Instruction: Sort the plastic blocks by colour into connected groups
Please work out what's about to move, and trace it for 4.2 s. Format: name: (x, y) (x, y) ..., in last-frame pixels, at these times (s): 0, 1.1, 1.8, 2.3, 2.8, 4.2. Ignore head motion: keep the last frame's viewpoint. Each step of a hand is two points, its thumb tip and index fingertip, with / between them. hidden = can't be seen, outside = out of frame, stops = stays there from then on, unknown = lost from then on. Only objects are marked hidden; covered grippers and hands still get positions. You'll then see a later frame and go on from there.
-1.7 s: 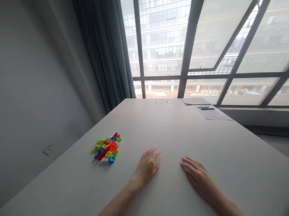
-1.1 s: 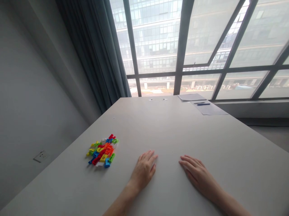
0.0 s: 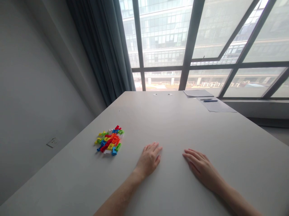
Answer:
pile of multicoloured plastic blocks: (109, 141) (109, 141) (116, 140) (130, 144) (147, 144) (160, 144)
chunky blue plastic block: (114, 151) (114, 151) (115, 153) (120, 160) (140, 159) hidden
right hand: (189, 162)/(183, 156) (189, 162)/(182, 155) (189, 162)/(182, 154) (190, 162)/(182, 154) (190, 161)/(183, 154) (162, 131)/(159, 130)

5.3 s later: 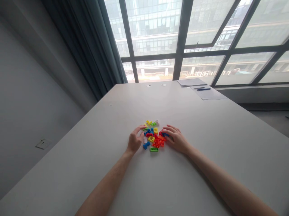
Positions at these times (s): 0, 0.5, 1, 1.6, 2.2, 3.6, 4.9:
blue plastic block with a hole: (163, 134) (166, 133) (166, 133) (165, 133) (166, 131) (170, 126) hidden
right hand: (166, 136)/(161, 132) (170, 133)/(165, 129) (169, 135)/(165, 131) (168, 135)/(166, 135) (169, 130)/(167, 130) (172, 129)/(171, 126) (175, 126)/(173, 125)

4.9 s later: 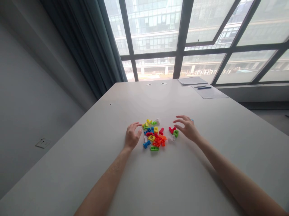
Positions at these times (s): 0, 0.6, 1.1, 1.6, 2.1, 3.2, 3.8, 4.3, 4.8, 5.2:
small blue plastic block: (152, 129) (153, 130) (155, 132) (156, 128) (191, 121) (192, 124) stops
right hand: (175, 125)/(174, 124) (153, 129)/(152, 128) (158, 131)/(156, 130) (158, 126)/(159, 127) (194, 120)/(193, 120) (190, 125)/(189, 118) (189, 124)/(189, 120) (190, 123)/(190, 118) (187, 123)/(195, 121) (188, 122)/(194, 122)

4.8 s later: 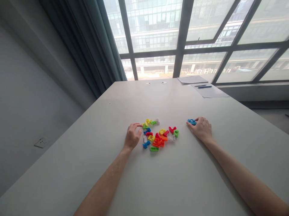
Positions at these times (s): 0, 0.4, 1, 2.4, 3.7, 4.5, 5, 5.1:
angled blue plastic block: (147, 130) (147, 130) (147, 130) (147, 130) (149, 130) (148, 131) (151, 126) (156, 129)
left hand: (140, 129)/(142, 127) (140, 129)/(143, 127) (140, 129)/(142, 127) (139, 129)/(142, 127) (146, 132)/(145, 133) (147, 131)/(150, 129) (150, 125)/(149, 124) (154, 127)/(153, 126)
right hand: (188, 122)/(196, 121) (189, 122)/(195, 121) (191, 123)/(197, 121) (196, 122)/(196, 123) (190, 124)/(185, 124) (189, 125)/(184, 124) (176, 128)/(173, 130) (170, 131)/(165, 135)

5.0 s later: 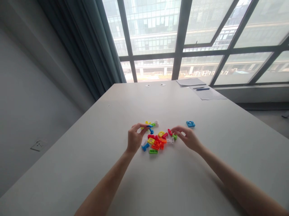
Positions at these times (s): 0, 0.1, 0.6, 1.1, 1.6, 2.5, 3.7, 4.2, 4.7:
angled blue plastic block: (150, 129) (155, 132) (163, 136) (163, 136) (184, 123) (192, 122) (196, 122) stops
left hand: (149, 128)/(148, 127) (153, 130)/(152, 129) (161, 137)/(160, 134) (162, 138)/(162, 132) (145, 128)/(146, 127) (140, 128)/(143, 126) (140, 128)/(143, 127) (142, 128)/(143, 128) (147, 150)/(145, 146)
right hand: (175, 131)/(171, 133) (168, 134)/(164, 138) (167, 138)/(163, 139) (167, 138)/(167, 137) (188, 123)/(187, 122) (196, 121)/(196, 121) (200, 122)/(199, 121) (200, 119)/(198, 118) (186, 127)/(180, 126)

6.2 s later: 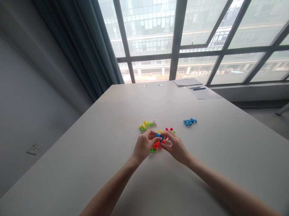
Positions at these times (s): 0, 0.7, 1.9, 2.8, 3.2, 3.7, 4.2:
blue plastic block with a hole: (187, 122) (187, 122) (187, 122) (187, 122) (186, 121) (189, 121) (207, 121)
chunky blue plastic block: (159, 137) (193, 119) (195, 124) (193, 123) hidden hidden hidden
left hand: (161, 137)/(159, 136) (139, 127)/(140, 126) (137, 127)/(136, 125) stops
right hand: (160, 143)/(160, 138) (193, 122)/(194, 118) (196, 125)/(197, 123) (194, 120)/(191, 118) (183, 120)/(182, 117) (186, 121)/(186, 121) (203, 120)/(203, 120)

